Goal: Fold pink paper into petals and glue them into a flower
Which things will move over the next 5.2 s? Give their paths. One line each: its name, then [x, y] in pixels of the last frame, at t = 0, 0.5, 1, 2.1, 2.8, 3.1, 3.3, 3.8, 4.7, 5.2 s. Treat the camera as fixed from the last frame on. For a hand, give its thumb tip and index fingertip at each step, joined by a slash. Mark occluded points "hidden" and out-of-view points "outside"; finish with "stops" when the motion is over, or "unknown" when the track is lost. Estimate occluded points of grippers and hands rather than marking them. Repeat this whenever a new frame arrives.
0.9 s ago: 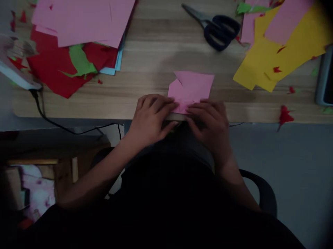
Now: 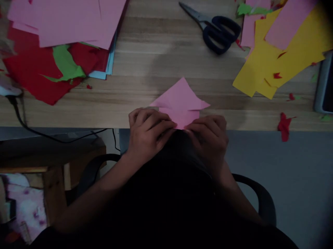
small folded pink paper with slits: [181, 105] [180, 131] [173, 129] [177, 128] [191, 117] [198, 129] [201, 143] [204, 86] [180, 95] [178, 94]
left hand: [174, 130]/[175, 125] [180, 109]/[180, 112] [168, 104]/[169, 103] [170, 108]/[173, 105] [180, 118]/[177, 132] [186, 146]/[178, 161] [189, 159]/[195, 174] [186, 122]/[186, 130] [167, 131]/[177, 119] [167, 131]/[177, 117]
right hand: [186, 130]/[186, 131] [188, 112]/[193, 117] [187, 109]/[178, 110] [189, 119]/[183, 107] [213, 122]/[217, 128] [226, 141]/[225, 152] [231, 149]/[231, 161] [207, 124]/[199, 122] [183, 114]/[186, 118] [183, 115]/[186, 118]

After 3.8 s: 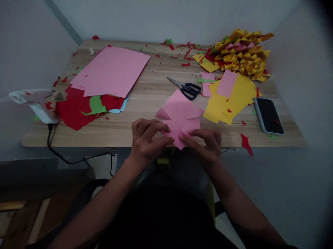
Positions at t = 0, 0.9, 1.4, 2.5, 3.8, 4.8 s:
small folded pink paper with slits: [180, 118] [170, 123] [168, 123] [169, 123] [180, 131] [175, 130]
left hand: [170, 138]/[171, 143] [161, 150]/[168, 139] [161, 150]/[168, 138] [165, 136]/[161, 141] [159, 151]/[169, 145] [160, 155]/[170, 145]
right hand: [188, 142]/[180, 139] [172, 136]/[175, 139] [172, 137]/[175, 140] [171, 136]/[175, 139] [181, 152]/[173, 146] [176, 137]/[176, 135]

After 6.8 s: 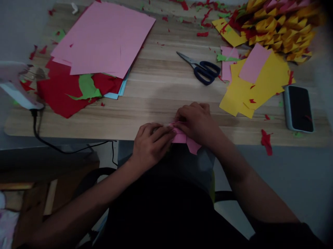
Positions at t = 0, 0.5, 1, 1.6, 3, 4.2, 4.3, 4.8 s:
small folded pink paper with slits: [184, 136] [185, 134] [185, 135] [182, 133] [179, 72] [187, 76] [190, 71] [195, 78]
left hand: [171, 139]/[176, 133] [171, 138]/[173, 135] [169, 139]/[174, 134] [172, 133]/[171, 124] [168, 81]/[170, 82] unknown
right hand: [174, 122]/[178, 123] [182, 132]/[174, 128] [187, 137]/[177, 133] [184, 136]/[179, 132] [222, 85]/[210, 75] [189, 86]/[186, 83] stops

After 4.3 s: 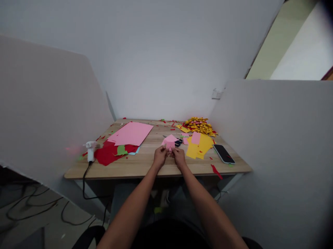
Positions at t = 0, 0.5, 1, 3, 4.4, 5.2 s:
small folded pink paper with slits: [170, 142] [173, 144] [173, 144] [167, 144] [169, 148] [171, 156]
left hand: [169, 148]/[169, 147] [171, 151]/[171, 149] [173, 151]/[172, 149] [171, 148]/[171, 147] [169, 147]/[169, 147] [169, 158]/[170, 156]
right hand: [170, 148]/[170, 147] [171, 148]/[170, 147] [171, 148]/[170, 147] [171, 147]/[171, 145] [170, 147]/[171, 145] [186, 144]/[185, 152]

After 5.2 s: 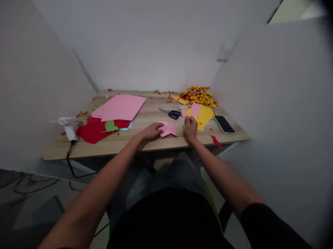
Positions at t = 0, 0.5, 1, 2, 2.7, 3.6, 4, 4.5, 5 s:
small folded pink paper with slits: [168, 129] [168, 136] [165, 130] [165, 129] [165, 129] [166, 129] [169, 129] [169, 127] [160, 93]
left hand: [165, 132]/[166, 130] [161, 133]/[161, 133] [161, 131]/[161, 128] [160, 130]/[160, 128] [159, 129]/[161, 129] [159, 129]/[160, 129] [160, 130]/[162, 129] [160, 131]/[160, 129] [161, 95]/[158, 101]
right hand: [185, 116]/[183, 124] [166, 133]/[164, 134] [164, 128]/[163, 129] [165, 127]/[163, 128] [165, 126]/[163, 126] [167, 126]/[165, 128] [170, 120]/[168, 124] [173, 116]/[170, 117] [162, 97]/[166, 105]

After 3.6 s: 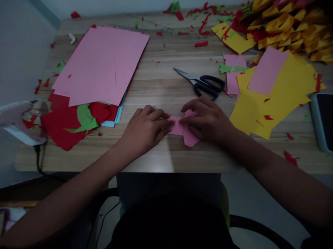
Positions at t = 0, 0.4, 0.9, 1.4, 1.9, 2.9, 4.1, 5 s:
small folded pink paper with slits: [185, 129] [191, 129] [190, 120] [178, 12] [167, 63] [177, 67] [170, 71] [175, 70]
left hand: [170, 129]/[173, 124] [173, 130]/[176, 124] [173, 130]/[172, 125] [180, 28]/[169, 53] [170, 73]/[170, 74] [176, 81]/[174, 90] [177, 82]/[176, 96] [174, 78]/[171, 82]
right hand: [187, 122]/[182, 124] [196, 109]/[191, 116] [205, 99]/[197, 101] unknown

